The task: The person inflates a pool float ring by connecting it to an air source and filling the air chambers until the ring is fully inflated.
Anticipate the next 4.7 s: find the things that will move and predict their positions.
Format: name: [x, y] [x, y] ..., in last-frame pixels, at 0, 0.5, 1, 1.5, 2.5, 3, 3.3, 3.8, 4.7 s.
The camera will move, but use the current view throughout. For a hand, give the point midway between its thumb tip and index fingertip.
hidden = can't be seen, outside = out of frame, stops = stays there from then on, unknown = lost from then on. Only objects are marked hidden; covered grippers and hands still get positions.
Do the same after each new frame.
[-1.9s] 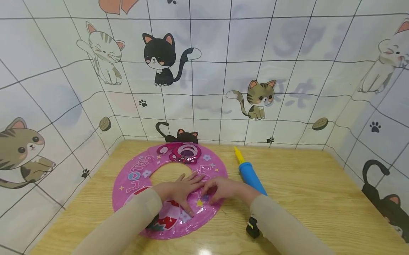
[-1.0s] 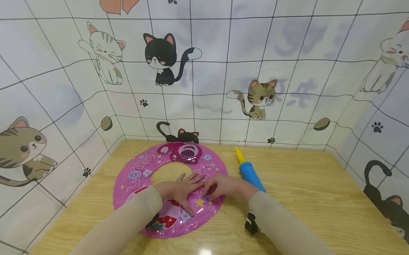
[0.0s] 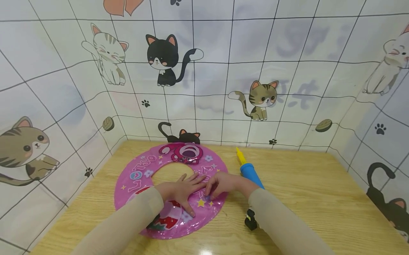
right hand: [210, 198] [211, 198] [213, 198] [211, 197] [212, 201] [212, 201] [212, 202] [215, 204] [225, 196]

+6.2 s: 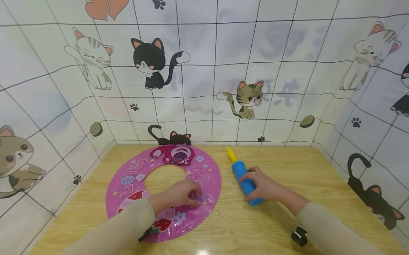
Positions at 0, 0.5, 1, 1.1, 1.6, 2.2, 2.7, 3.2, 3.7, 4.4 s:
blue hand pump with yellow nozzle: [246, 181] [247, 180] [249, 184] [250, 185] [250, 186] [256, 182] [264, 174] [265, 178] [255, 185] [251, 187]
right hand: [244, 191] [250, 196] [257, 202] [259, 203] [265, 205] [270, 191] [282, 179] [288, 176] [277, 179] [272, 182]

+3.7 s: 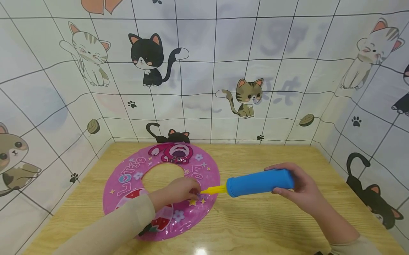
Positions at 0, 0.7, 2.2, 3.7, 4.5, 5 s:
blue hand pump with yellow nozzle: [254, 184] [250, 187] [230, 168] [213, 168] [227, 173] [243, 184]
right hand: [276, 178] [271, 181] [248, 157] [219, 159] [241, 163] [262, 178]

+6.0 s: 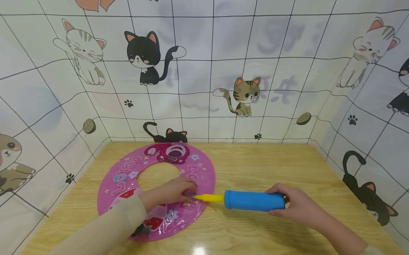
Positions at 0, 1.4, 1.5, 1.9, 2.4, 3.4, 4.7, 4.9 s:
pink inflatable swim ring: [157, 196] [138, 193] [138, 193] [138, 194] [138, 195] stops
blue hand pump with yellow nozzle: [248, 200] [224, 197] [224, 197] [223, 196] [223, 196] [252, 192] [243, 198] [235, 200]
right hand: [269, 204] [242, 198] [241, 198] [241, 196] [242, 193] [276, 187] [274, 196] [265, 200]

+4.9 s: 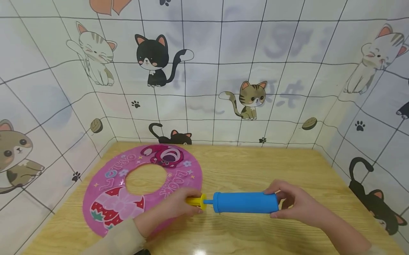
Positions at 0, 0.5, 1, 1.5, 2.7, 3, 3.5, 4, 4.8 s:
blue hand pump with yellow nozzle: [240, 203] [235, 202] [253, 199] [271, 201] [231, 203] [237, 202] [264, 200] [261, 202] [231, 201]
left hand: [206, 205] [210, 205] [200, 200] [196, 197] [208, 204] [209, 203] [201, 202] [202, 205] [210, 202]
right hand: [271, 204] [264, 203] [285, 198] [306, 200] [258, 205] [266, 203] [298, 199] [295, 202] [260, 202]

